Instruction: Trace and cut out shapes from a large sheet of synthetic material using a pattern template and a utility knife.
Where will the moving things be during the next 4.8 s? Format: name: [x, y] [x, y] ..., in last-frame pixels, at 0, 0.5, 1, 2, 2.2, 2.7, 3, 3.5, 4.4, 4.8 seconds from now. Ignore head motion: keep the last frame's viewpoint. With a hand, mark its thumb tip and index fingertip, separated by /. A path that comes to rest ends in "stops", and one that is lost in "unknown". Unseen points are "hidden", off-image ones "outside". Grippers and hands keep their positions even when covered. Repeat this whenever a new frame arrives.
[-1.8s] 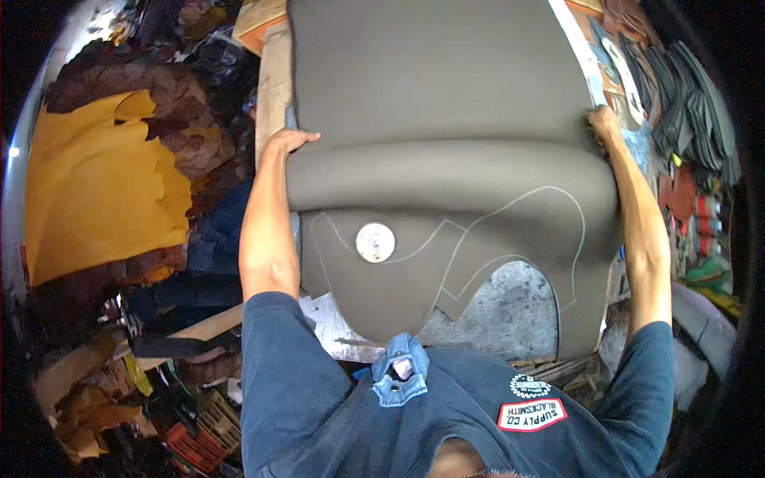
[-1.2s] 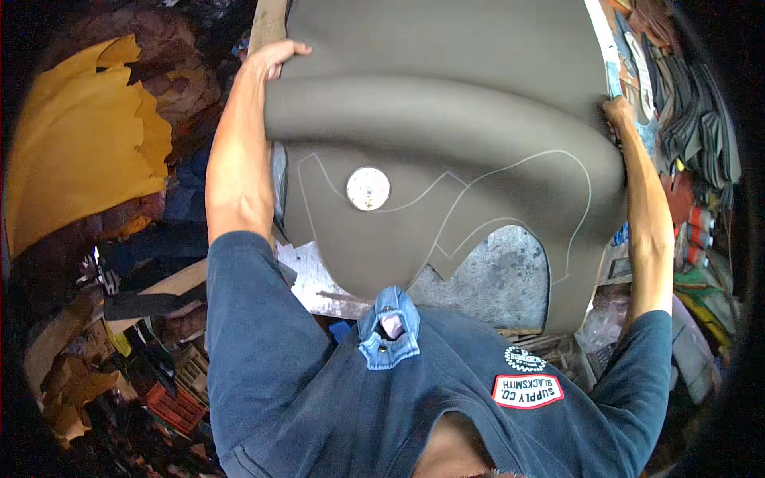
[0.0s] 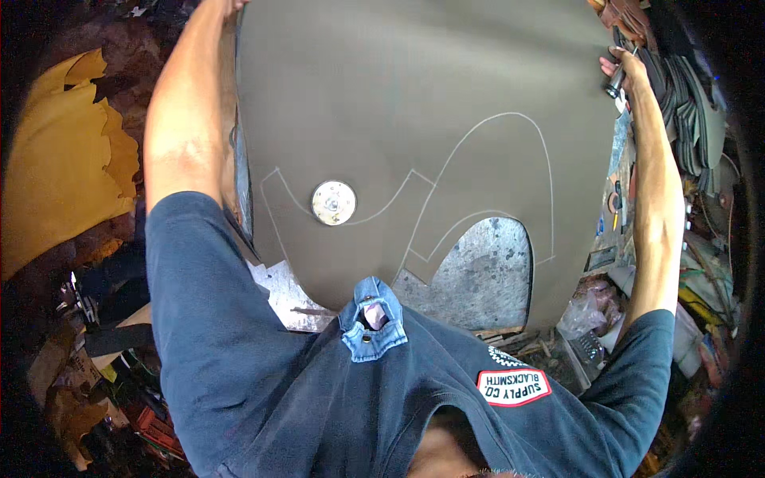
large olive-gray synthetic sheet: [418, 131] [437, 130] [450, 121] [429, 127] stops
round metal weight: [333, 202] [333, 202] [333, 202] [333, 202] [333, 202] [333, 202] [333, 202] [347, 200] [350, 71] [339, 81]
utility knife: [617, 79] [610, 118] [520, 305] [472, 343] [483, 335] [487, 299] [476, 268] [365, 183] [370, 57] [405, 159]
left hand: outside [327, 10]/[296, 1] [488, 113]/[479, 77] [438, 257]/[428, 230] [432, 253]/[423, 228] [396, 286]/[378, 265] [367, 286]/[332, 275] [373, 287]/[346, 273] [374, 294]/[347, 280] [309, 188]/[301, 164]
right hand: [620, 59]/[618, 57] [613, 85]/[610, 81] [513, 284]/[510, 275] [469, 330]/[466, 316] [480, 326]/[477, 308] [483, 311]/[483, 284] [475, 283]/[472, 256] [365, 201]/[360, 159] [361, 75]/[374, 41] [400, 170]/[397, 143]

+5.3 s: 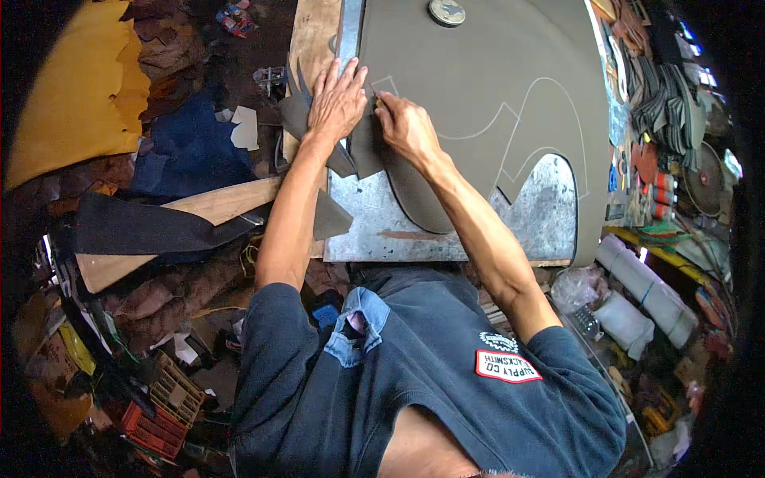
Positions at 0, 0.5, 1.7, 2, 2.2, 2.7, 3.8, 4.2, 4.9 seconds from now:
utility knife: [380, 102] [373, 99] [399, 204] [442, 239] [463, 230] [467, 255] [629, 239] [640, 204] [633, 208]
olive-gray offcut strip: [362, 149] [365, 149] [367, 142] [360, 141] [338, 123] [309, 45] [347, 74] stops
left hand: [361, 91]/[362, 66] [365, 91]/[365, 66] [365, 86]/[365, 61] [372, 154]/[351, 108] [347, 150]/[333, 116] [269, 68]/[250, 51] [511, 170]/[500, 140] [497, 166]/[490, 140] [498, 167]/[492, 139]
right hand: [382, 111]/[381, 98] [374, 106]/[377, 103] [406, 221]/[406, 205] [440, 248]/[443, 230] [460, 240]/[465, 224] [464, 262]/[469, 248] [626, 241]/[632, 230] [641, 207]/[639, 204] [631, 212]/[635, 202]

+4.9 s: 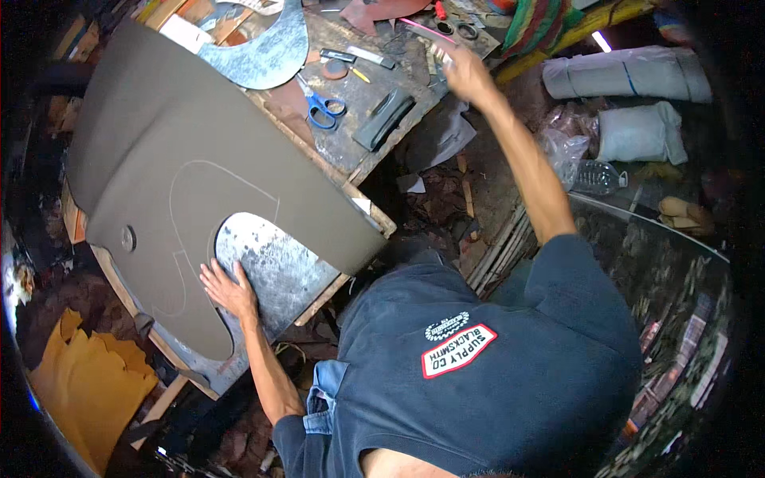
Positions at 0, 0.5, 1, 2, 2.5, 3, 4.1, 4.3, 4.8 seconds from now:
utility knife: [445, 57] [400, 140] [418, 118] [398, 138] [406, 128] [422, 117] [406, 130] [404, 133] [398, 140]
right hand: [447, 66]/[436, 49] [419, 148]/[397, 136] [422, 139]/[403, 129] [416, 145]/[396, 137] [422, 138]/[402, 129] [431, 128]/[413, 116] [421, 142]/[401, 129] [420, 145]/[401, 132] [414, 150]/[395, 139]

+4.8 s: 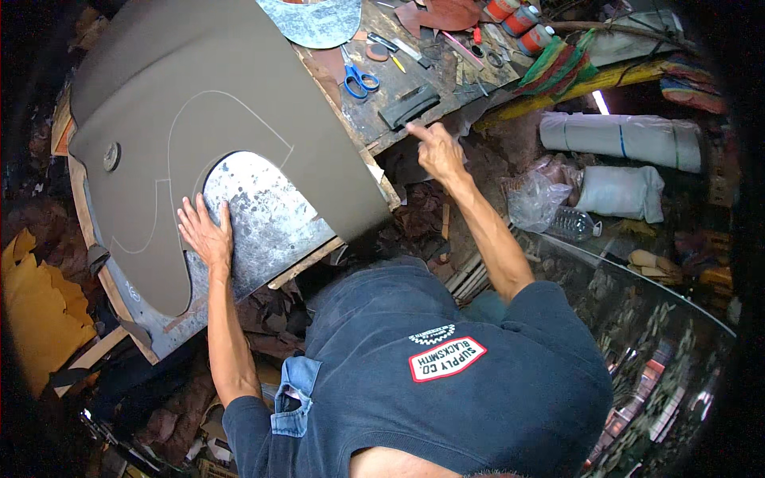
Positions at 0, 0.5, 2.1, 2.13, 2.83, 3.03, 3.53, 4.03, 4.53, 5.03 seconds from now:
utility knife: [414, 130] [425, 128] [429, 122] [428, 122] [429, 122] [432, 124] [424, 129] [413, 133] [420, 128] [414, 131]
right hand: [426, 143]/[411, 129] [429, 140]/[417, 121] [436, 137]/[424, 121] [433, 139]/[420, 124] [433, 140]/[418, 124] [432, 139]/[418, 123] [432, 139]/[419, 122] [429, 142]/[415, 127] [422, 136]/[420, 119] [420, 129]/[418, 117]

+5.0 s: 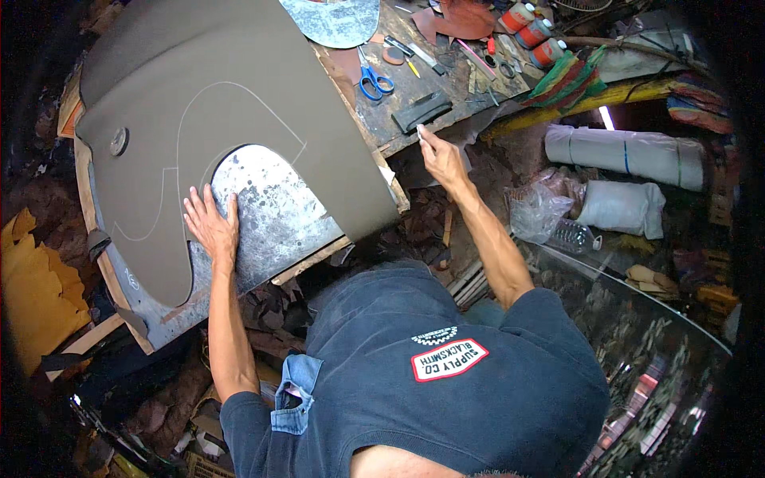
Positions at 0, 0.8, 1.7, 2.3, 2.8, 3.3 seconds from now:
utility knife: [423, 135] [437, 125] [428, 129] [423, 132] [433, 127] [437, 125]

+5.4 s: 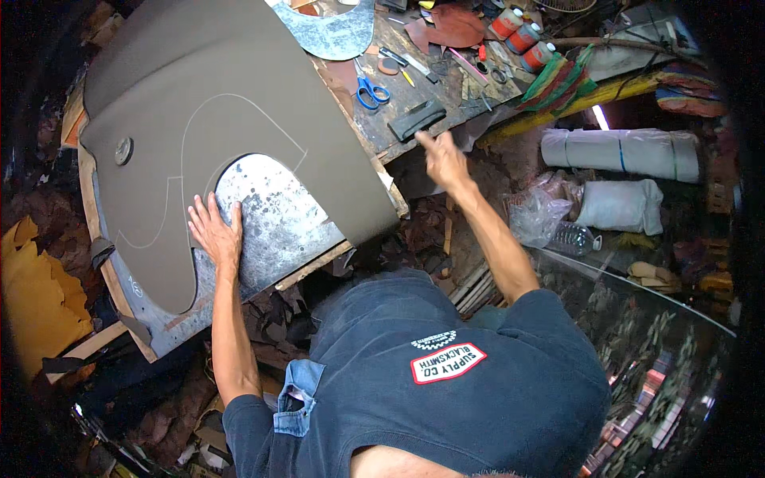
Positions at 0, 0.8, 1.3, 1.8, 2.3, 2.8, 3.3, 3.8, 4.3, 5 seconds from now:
utility knife: [423, 139] [431, 137] [437, 133] [432, 138] [344, 192] [300, 231] [154, 223] [128, 225] [128, 227] [133, 212]
right hand: [430, 151]/[417, 137] [435, 148]/[424, 136] [442, 145]/[431, 129] [438, 149]/[430, 133] [335, 182]/[328, 160] [289, 217]/[286, 212] [160, 226]/[149, 218] [129, 224]/[127, 224] [129, 227]/[128, 227] [133, 212]/[132, 212]

